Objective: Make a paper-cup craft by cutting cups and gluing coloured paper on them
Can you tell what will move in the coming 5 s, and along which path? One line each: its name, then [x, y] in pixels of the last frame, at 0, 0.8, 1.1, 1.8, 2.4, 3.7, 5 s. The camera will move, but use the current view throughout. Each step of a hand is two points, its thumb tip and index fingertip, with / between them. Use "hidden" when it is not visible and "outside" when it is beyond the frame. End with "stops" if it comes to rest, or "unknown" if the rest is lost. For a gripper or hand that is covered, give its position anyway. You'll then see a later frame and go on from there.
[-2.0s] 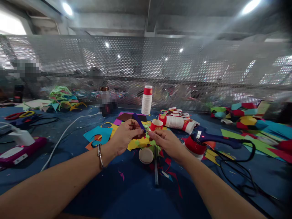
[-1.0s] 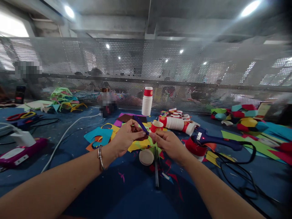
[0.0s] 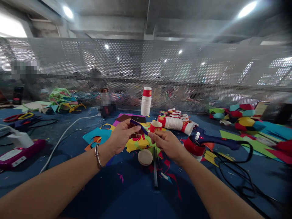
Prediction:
dark blue paper strip: [139, 126] [139, 129] [139, 130] [139, 131] hidden [146, 134] [139, 140]
small scissors: [150, 134] [150, 133] [151, 133] [154, 131] [155, 130] [157, 130] [159, 139]
left hand: [142, 126]/[141, 126] [145, 132]/[139, 131] [145, 132]/[138, 131] [147, 133]/[144, 131] [147, 140]/[152, 143] [149, 138]/[144, 137] [142, 136]/[137, 138]
right hand: [148, 133]/[155, 144] [149, 133]/[155, 145] [149, 134]/[156, 145] [153, 128]/[155, 139] [149, 135]/[152, 139] [151, 132]/[154, 137] [159, 142]/[162, 141]

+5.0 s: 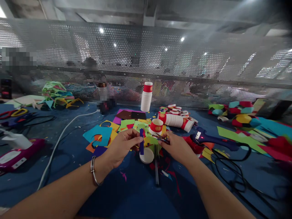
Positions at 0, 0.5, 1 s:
dark blue paper strip: [142, 142] [141, 143] [144, 162]
small scissors: [161, 139] [161, 142] [170, 147]
left hand: [144, 139]/[140, 140] [146, 141]/[140, 136] [149, 163]/[147, 144]
right hand: [160, 141]/[163, 140] [161, 144]/[165, 142] [162, 166]/[157, 166]

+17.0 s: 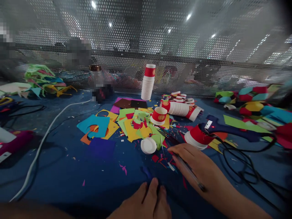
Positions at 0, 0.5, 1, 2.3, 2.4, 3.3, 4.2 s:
dark blue paper strip: [147, 173] [147, 174] hidden [140, 130] [140, 131] [150, 137] [155, 144]
small scissors: [171, 140] [171, 140] [171, 140] [168, 137] [168, 137] [155, 132] [155, 132]
left hand: [160, 213]/[164, 205] [144, 182]/[148, 166] [144, 172]/[144, 172] [146, 132]/[140, 132] [146, 131]/[140, 132] [154, 136]/[149, 140] [161, 142]/[155, 146]
right hand: [178, 158]/[167, 151] [185, 156]/[171, 151] [164, 169]/[159, 168] [172, 139]/[174, 142] [171, 139]/[174, 141] [155, 130]/[155, 132] [157, 133]/[160, 144]

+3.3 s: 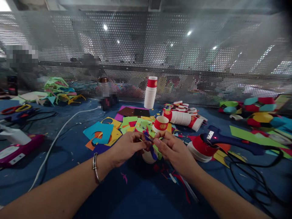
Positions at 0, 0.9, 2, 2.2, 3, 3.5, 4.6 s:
dark blue paper strip: [150, 145] [155, 152] [154, 154] [154, 154] [156, 154] [151, 153] [155, 146]
left hand: [155, 145]/[149, 148] [161, 150]/[156, 154] [161, 152]/[155, 155] [160, 151]/[154, 153] [163, 151]/[155, 155] [157, 149]/[147, 150] [156, 148]/[142, 141]
right hand: [155, 138]/[155, 141] [157, 141]/[161, 152] stops

